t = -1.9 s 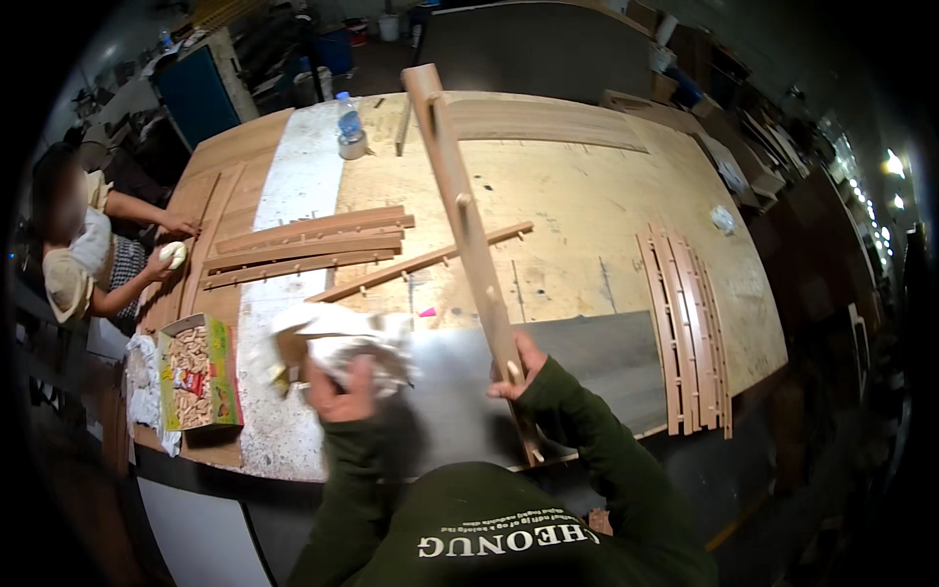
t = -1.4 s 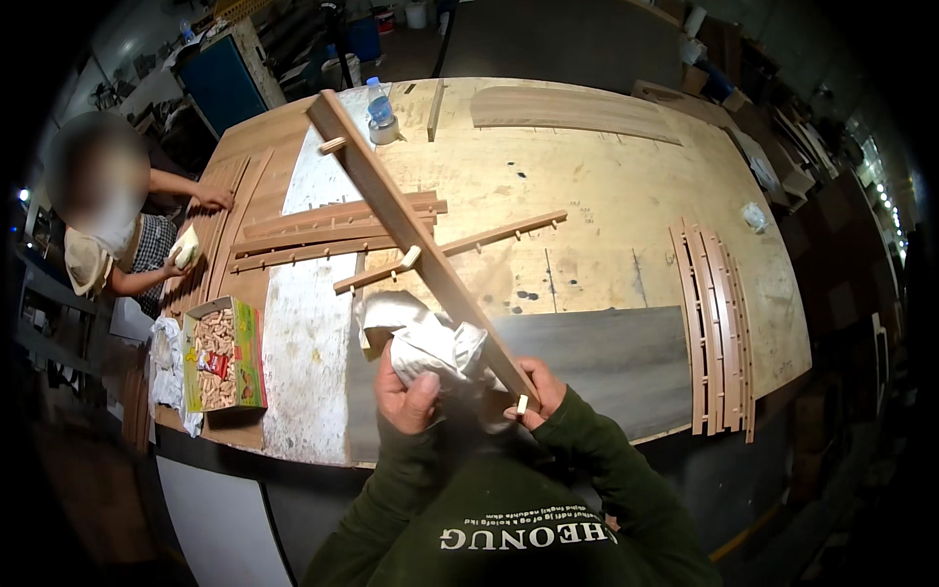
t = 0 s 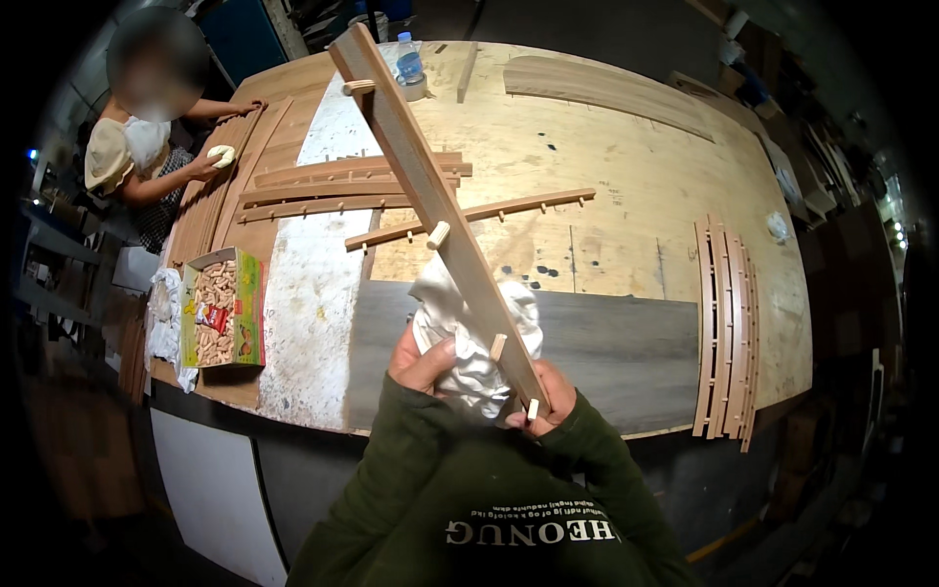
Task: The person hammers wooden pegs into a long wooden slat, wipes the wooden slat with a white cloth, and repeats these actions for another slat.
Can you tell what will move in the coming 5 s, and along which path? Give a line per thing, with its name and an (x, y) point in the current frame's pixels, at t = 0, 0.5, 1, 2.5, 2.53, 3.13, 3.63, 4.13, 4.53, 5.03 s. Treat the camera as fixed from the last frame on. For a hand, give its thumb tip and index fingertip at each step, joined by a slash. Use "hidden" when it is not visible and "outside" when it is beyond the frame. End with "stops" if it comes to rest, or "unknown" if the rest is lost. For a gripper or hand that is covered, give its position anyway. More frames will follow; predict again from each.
wooden slat with pegs: (455, 242) (454, 233) (448, 232) (670, 256) (671, 256) (609, 245) (615, 258) (678, 272) (667, 268) (657, 267)
white cloth: (462, 340) (447, 331) (427, 320) (477, 345) (481, 343) (506, 329) (492, 320) (497, 354) (504, 341) (508, 347)
left hand: (450, 343)/(451, 306) (416, 377)/(446, 317) (458, 350)/(460, 338) (422, 337)/(439, 308) (428, 338)/(443, 309) (568, 369)/(582, 341) (520, 349)/(512, 309) (526, 393)/(528, 359) (537, 391)/(550, 361) (528, 400)/(557, 382)
right hand: (510, 421)/(515, 367) (509, 416)/(525, 359) (505, 411)/(530, 357) (633, 392)/(606, 273) (652, 385)/(607, 269) (635, 384)/(568, 272) (653, 382)/(567, 261) (684, 314)/(666, 242) (640, 335)/(641, 262) (636, 317)/(638, 270)

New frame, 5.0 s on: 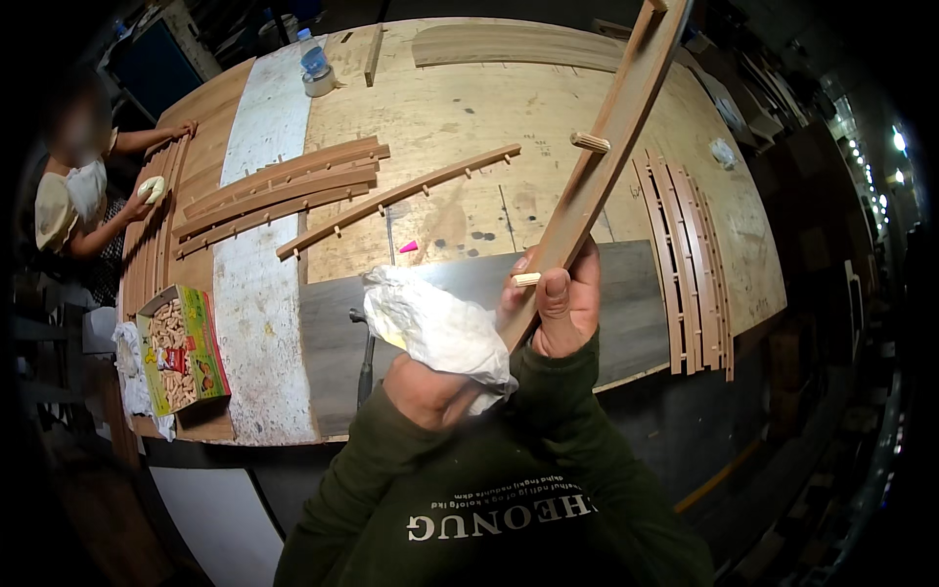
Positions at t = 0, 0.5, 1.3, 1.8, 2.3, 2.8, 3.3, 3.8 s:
wooden slat with pegs: (578, 210) (602, 222) (644, 242) (640, 254) (595, 263) (523, 237) (591, 220) (651, 265)
white cloth: (437, 327) (434, 323) (386, 345) (431, 352) (401, 371) (421, 362) (426, 383) (427, 385)
left hand: (473, 378)/(497, 355) (398, 331)/(406, 294) (342, 324)/(333, 341) (480, 352)/(463, 336) (475, 379)/(459, 351) (450, 354)/(461, 337) (490, 383)/(481, 365) (491, 378)/(487, 370)
right hand: (560, 271)/(561, 217) (607, 258)/(592, 204) (650, 272)/(639, 217) (594, 313)/(602, 237) (548, 345)/(544, 265) (546, 266)/(506, 220) (597, 261)/(575, 196) (630, 319)/(628, 229)

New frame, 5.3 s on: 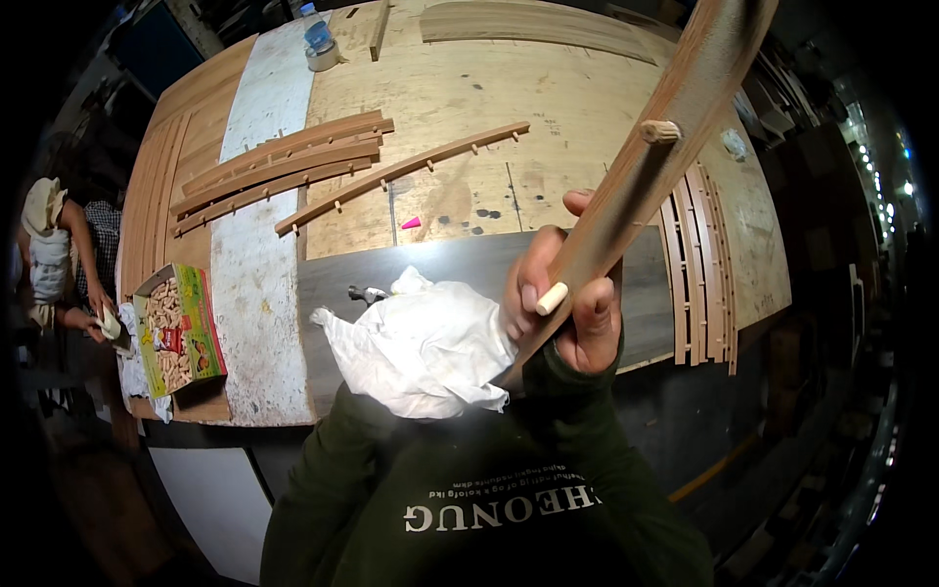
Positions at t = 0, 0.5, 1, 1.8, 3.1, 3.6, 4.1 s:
wooden slat with pegs: (613, 217) (659, 213) (689, 238) (722, 281) (732, 308) (748, 262) (648, 161)
white cloth: (423, 346) (426, 349) (403, 347) (430, 367) (429, 366) (402, 332) (451, 327)
left hand: (455, 330)/(457, 313) (456, 332)/(478, 311) (418, 342)/(420, 328) (494, 387)/(505, 338) (482, 363)/(480, 326) (430, 320)/(423, 292) (494, 306)/(487, 286)
right hand: (625, 294)/(565, 194) (693, 230)/(647, 160) (733, 236)/(716, 181) (777, 296)/(762, 211) (783, 323)/(778, 234) (739, 280)/(702, 223) (655, 191)/(632, 152)

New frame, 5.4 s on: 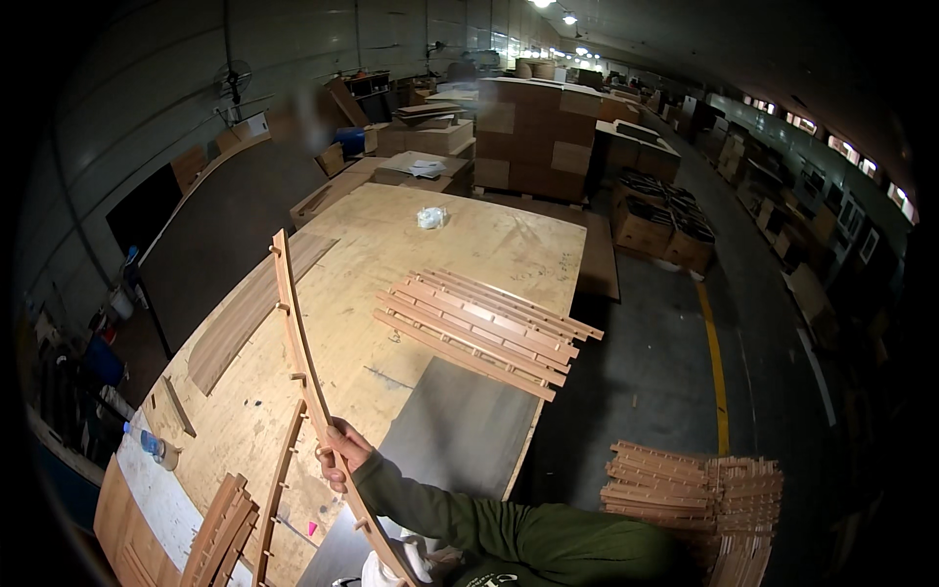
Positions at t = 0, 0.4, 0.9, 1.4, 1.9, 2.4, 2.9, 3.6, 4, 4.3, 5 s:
wooden slat with pegs: (317, 411) (342, 385) (397, 425) (374, 417) (390, 426) (374, 473) (353, 472) (322, 420) (320, 406) (343, 405) (356, 383)
white cloth: (399, 561) (407, 563) outside outside outside outside outside outside (373, 575) (368, 572) (381, 581)
left hand: (393, 528)/(385, 524) (376, 529)/(371, 525) (362, 579)/(355, 571) outside outside/(354, 573) outside/(358, 562) (383, 564)/(373, 550) (381, 561)/(372, 554) (379, 559)/(376, 556) (378, 558)/(376, 557) (368, 551)/(372, 551)
right hand: (328, 428)/(317, 424) (353, 391)/(339, 400) (405, 372)/(379, 376) (384, 390)/(350, 379) (404, 403)/(368, 378) (385, 465)/(353, 411) (363, 495)/(347, 467) (329, 422)/(318, 437) (330, 403)/(301, 403) (341, 378)/(323, 393) (360, 373)/(349, 396)

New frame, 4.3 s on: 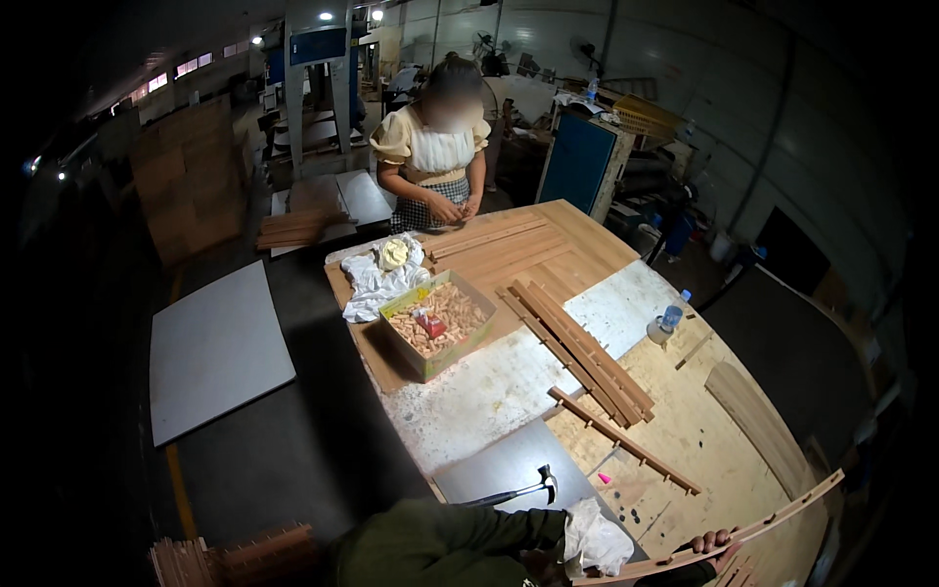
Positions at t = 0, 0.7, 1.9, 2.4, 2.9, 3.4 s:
wooden slat with pegs: (719, 544) (739, 560) (731, 580) stops
white cloth: (594, 537) (579, 542) (579, 538) (578, 533) (575, 539) (570, 545)
right hand: (740, 545)/(733, 530) (746, 564)/(730, 553) outside/(762, 565) outside/(768, 565) outside/(767, 569) outside/(761, 567)

